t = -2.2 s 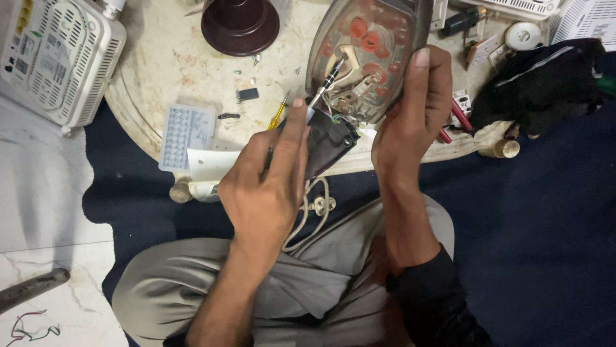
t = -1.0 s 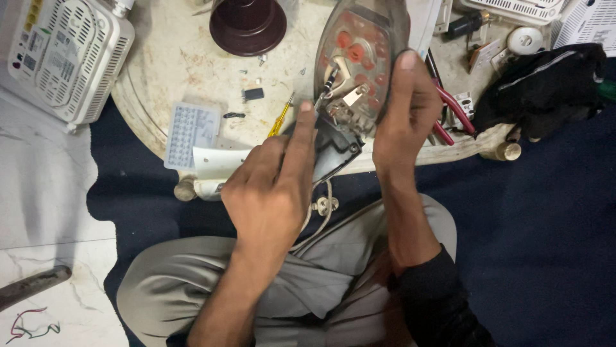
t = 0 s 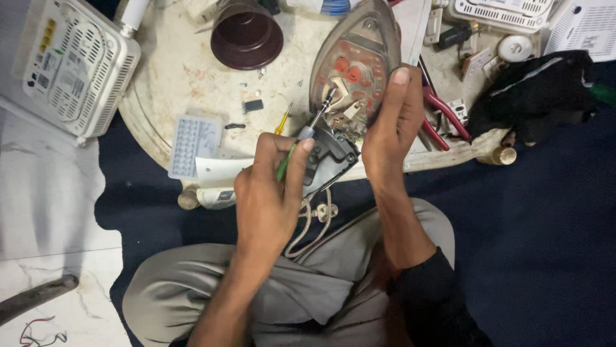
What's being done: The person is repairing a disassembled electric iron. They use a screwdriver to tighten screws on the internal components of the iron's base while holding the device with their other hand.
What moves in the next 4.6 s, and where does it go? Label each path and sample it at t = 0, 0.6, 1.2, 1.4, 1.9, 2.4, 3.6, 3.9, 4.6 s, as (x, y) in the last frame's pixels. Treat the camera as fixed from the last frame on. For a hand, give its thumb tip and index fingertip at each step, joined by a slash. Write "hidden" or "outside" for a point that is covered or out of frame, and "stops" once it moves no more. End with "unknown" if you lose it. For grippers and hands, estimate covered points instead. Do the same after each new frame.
green-handled screwdriver: (305, 134) (302, 134) (300, 136) (301, 137) (301, 135) (302, 131) (317, 140) stops
left hand: (305, 148)/(291, 154) (308, 151)/(291, 143) (292, 141)/(291, 157) (286, 139)/(293, 157) (307, 149)/(291, 155) (289, 159)/(296, 131) (319, 153)/(302, 141) (316, 156)/(300, 144) (313, 155)/(303, 137)
right hand: (402, 77)/(376, 88) (399, 76)/(374, 91) (395, 77)/(372, 95) (399, 80)/(372, 87) (399, 77)/(372, 89) (399, 76)/(380, 49) (399, 72)/(368, 74) stops

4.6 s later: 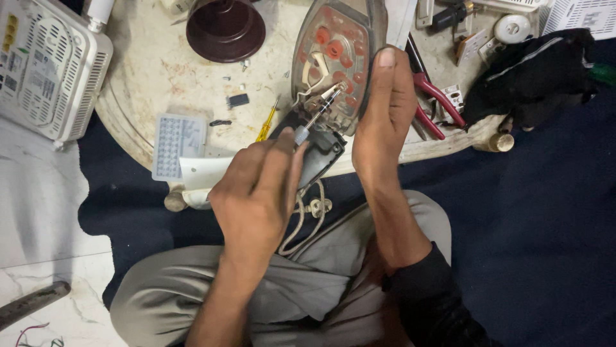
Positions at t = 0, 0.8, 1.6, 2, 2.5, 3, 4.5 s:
disassembled electric iron: (336, 66) (334, 74) (333, 74) (330, 77) (336, 78) (326, 82) (337, 72)
green-handled screwdriver: (301, 135) (303, 140) (295, 135) (304, 146) (308, 147) (305, 145) (305, 139)
left hand: (300, 152)/(288, 134) (302, 141)/(293, 157) (292, 151)/(284, 126) (310, 153)/(291, 144) (315, 156)/(293, 157) (301, 147)/(287, 163) (313, 147)/(292, 153)
right hand: (388, 60)/(356, 66) (382, 72)/(355, 76) (383, 68)/(357, 79) (374, 69)/(352, 78) (383, 75)/(362, 84) (368, 78)/(352, 82) (379, 66)/(354, 80)

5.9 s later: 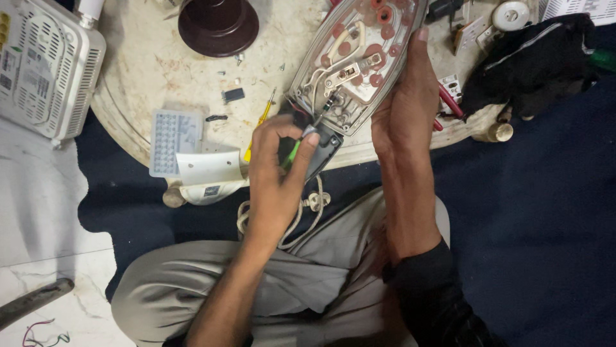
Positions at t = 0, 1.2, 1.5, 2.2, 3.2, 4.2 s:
left hand: (314, 139)/(300, 135) (319, 145)/(304, 138) (313, 140)/(300, 134) (318, 149)/(298, 142) (304, 148)/(282, 144) (304, 147)/(282, 146)
right hand: (426, 34)/(392, 21) (419, 38)/(386, 19) (405, 36)/(379, 11) (409, 34)/(377, 13) (408, 38)/(376, 19) (406, 45)/(376, 29)

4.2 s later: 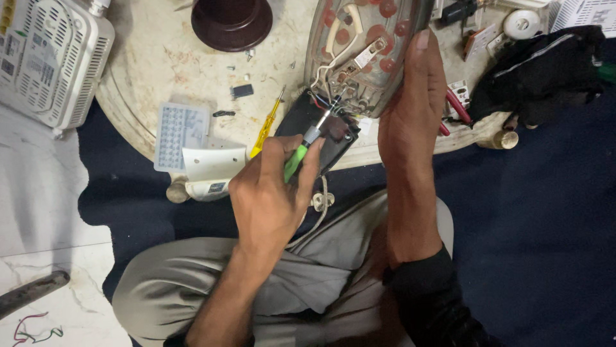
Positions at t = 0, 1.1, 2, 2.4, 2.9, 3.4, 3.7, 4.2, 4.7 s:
disassembled electric iron: (362, 52) (361, 55) (360, 59) (366, 57) (361, 56) (355, 61) (351, 62) (368, 57) (375, 58)
left hand: (316, 148)/(294, 146) (313, 147)/(294, 146) (303, 134)/(305, 153) (318, 140)/(297, 147) (320, 141)/(298, 152) (316, 134)/(300, 157) (307, 134)/(305, 157) (317, 139)/(303, 129) (322, 138)/(309, 133)
right hand: (424, 50)/(395, 32) (416, 58)/(390, 32) (411, 61)/(384, 45) (420, 60)/(396, 34) (413, 60)/(384, 44) (402, 69)/(375, 56) (395, 69)/(367, 63) (420, 55)/(391, 36) (419, 63)/(387, 63)

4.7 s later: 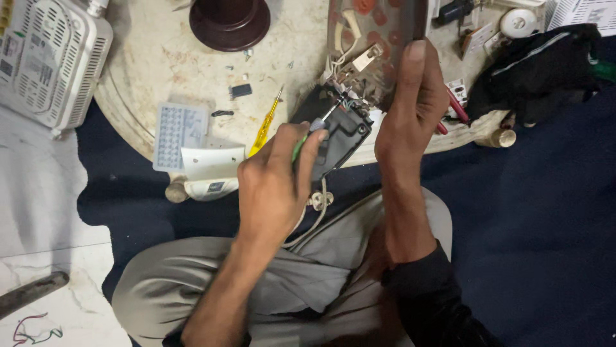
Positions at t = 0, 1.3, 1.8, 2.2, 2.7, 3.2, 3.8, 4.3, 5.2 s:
disassembled electric iron: (372, 54) (365, 60) (358, 64) (360, 61) (378, 55) (379, 53) (381, 56) (389, 56) (392, 54)
green-handled screwdriver: (317, 126) (320, 131) (319, 131) (320, 137) (321, 134) (325, 126) (327, 126) (331, 124) (332, 121)
left hand: (318, 135)/(306, 130) (325, 134)/(316, 127) (317, 128)/(330, 145) (313, 127)/(330, 152) (321, 155)/(303, 133) (320, 144)/(299, 106) (327, 144)/(311, 133) (323, 151)/(309, 135) (334, 137)/(311, 128)
right hand: (416, 59)/(384, 59) (408, 62)/(386, 58) (397, 67)/(377, 58) (402, 65)/(379, 62) (429, 54)/(406, 38) (429, 51)/(404, 40) (426, 62)/(402, 51) (444, 49)/(425, 26) (435, 54)/(412, 49)

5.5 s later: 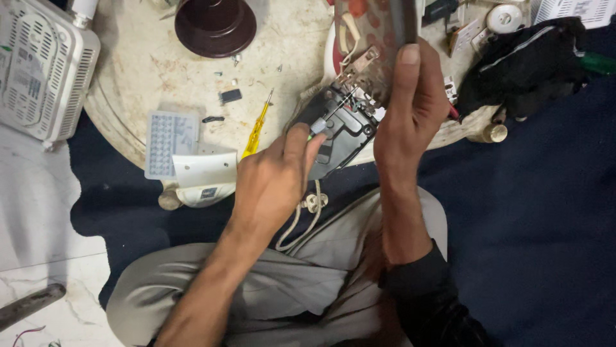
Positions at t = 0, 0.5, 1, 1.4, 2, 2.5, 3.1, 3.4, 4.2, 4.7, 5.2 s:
left hand: (321, 140)/(302, 135) (323, 142)/(319, 154) (322, 138)/(302, 138) (321, 143)/(303, 131) (307, 135)/(315, 163) (322, 137)/(299, 141) (316, 137)/(300, 146) (315, 136)/(297, 151) (311, 133)/(298, 141) (317, 137)/(304, 125) (293, 152)/(307, 112)
right hand: (411, 58)/(388, 46) (420, 58)/(394, 63) (421, 53)/(393, 53) (421, 56)/(387, 70) (409, 59)/(383, 69) (419, 52)/(392, 45) (412, 59)/(388, 43) (412, 55)/(384, 44) (408, 50)/(391, 31) (409, 51)/(389, 35) (407, 50)/(383, 41)

